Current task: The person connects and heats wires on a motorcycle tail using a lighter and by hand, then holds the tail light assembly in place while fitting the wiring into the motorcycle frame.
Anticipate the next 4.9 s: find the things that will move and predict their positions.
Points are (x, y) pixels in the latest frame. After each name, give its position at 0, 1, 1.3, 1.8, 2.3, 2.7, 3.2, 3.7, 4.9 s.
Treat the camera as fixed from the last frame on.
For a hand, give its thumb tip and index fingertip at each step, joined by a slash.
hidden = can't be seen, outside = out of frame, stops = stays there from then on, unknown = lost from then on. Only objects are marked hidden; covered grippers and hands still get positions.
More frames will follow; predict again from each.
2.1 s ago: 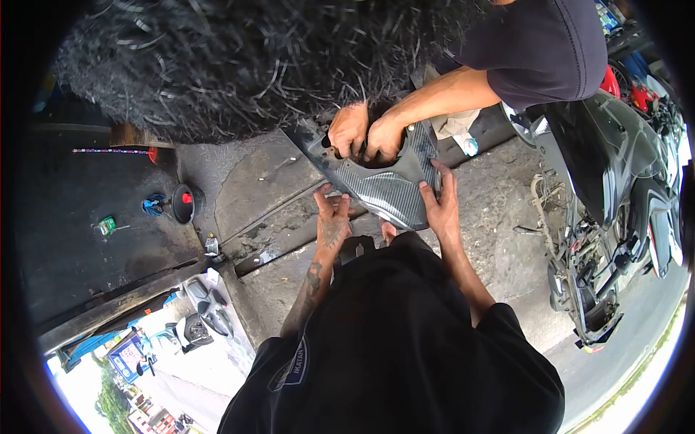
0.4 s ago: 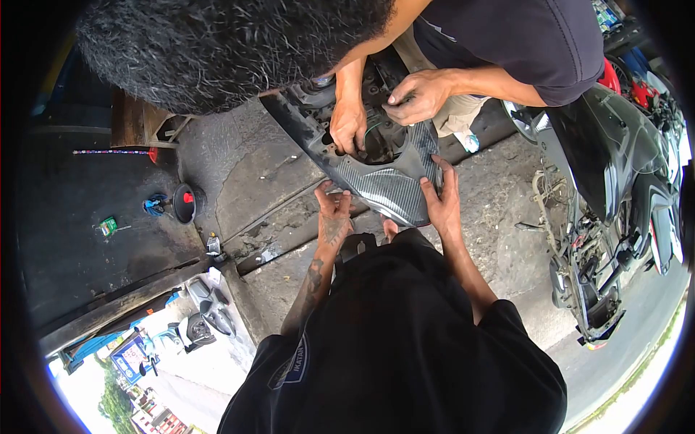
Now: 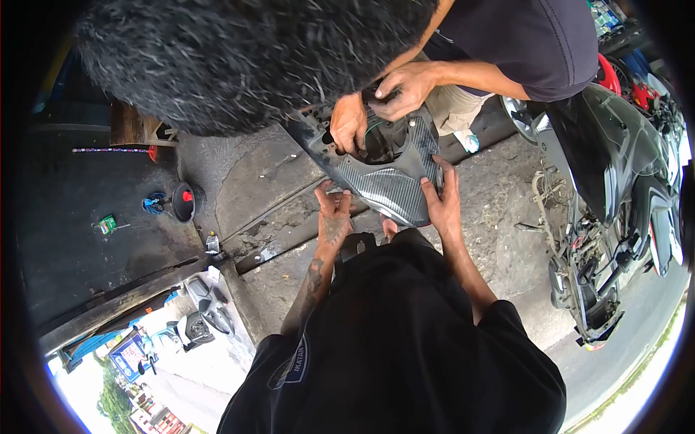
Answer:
left hand: (349, 190)/(332, 183) (349, 190)/(331, 183) (348, 190)/(331, 182) (348, 191)/(332, 183) (348, 191)/(330, 182) (343, 183)/(345, 182) stops

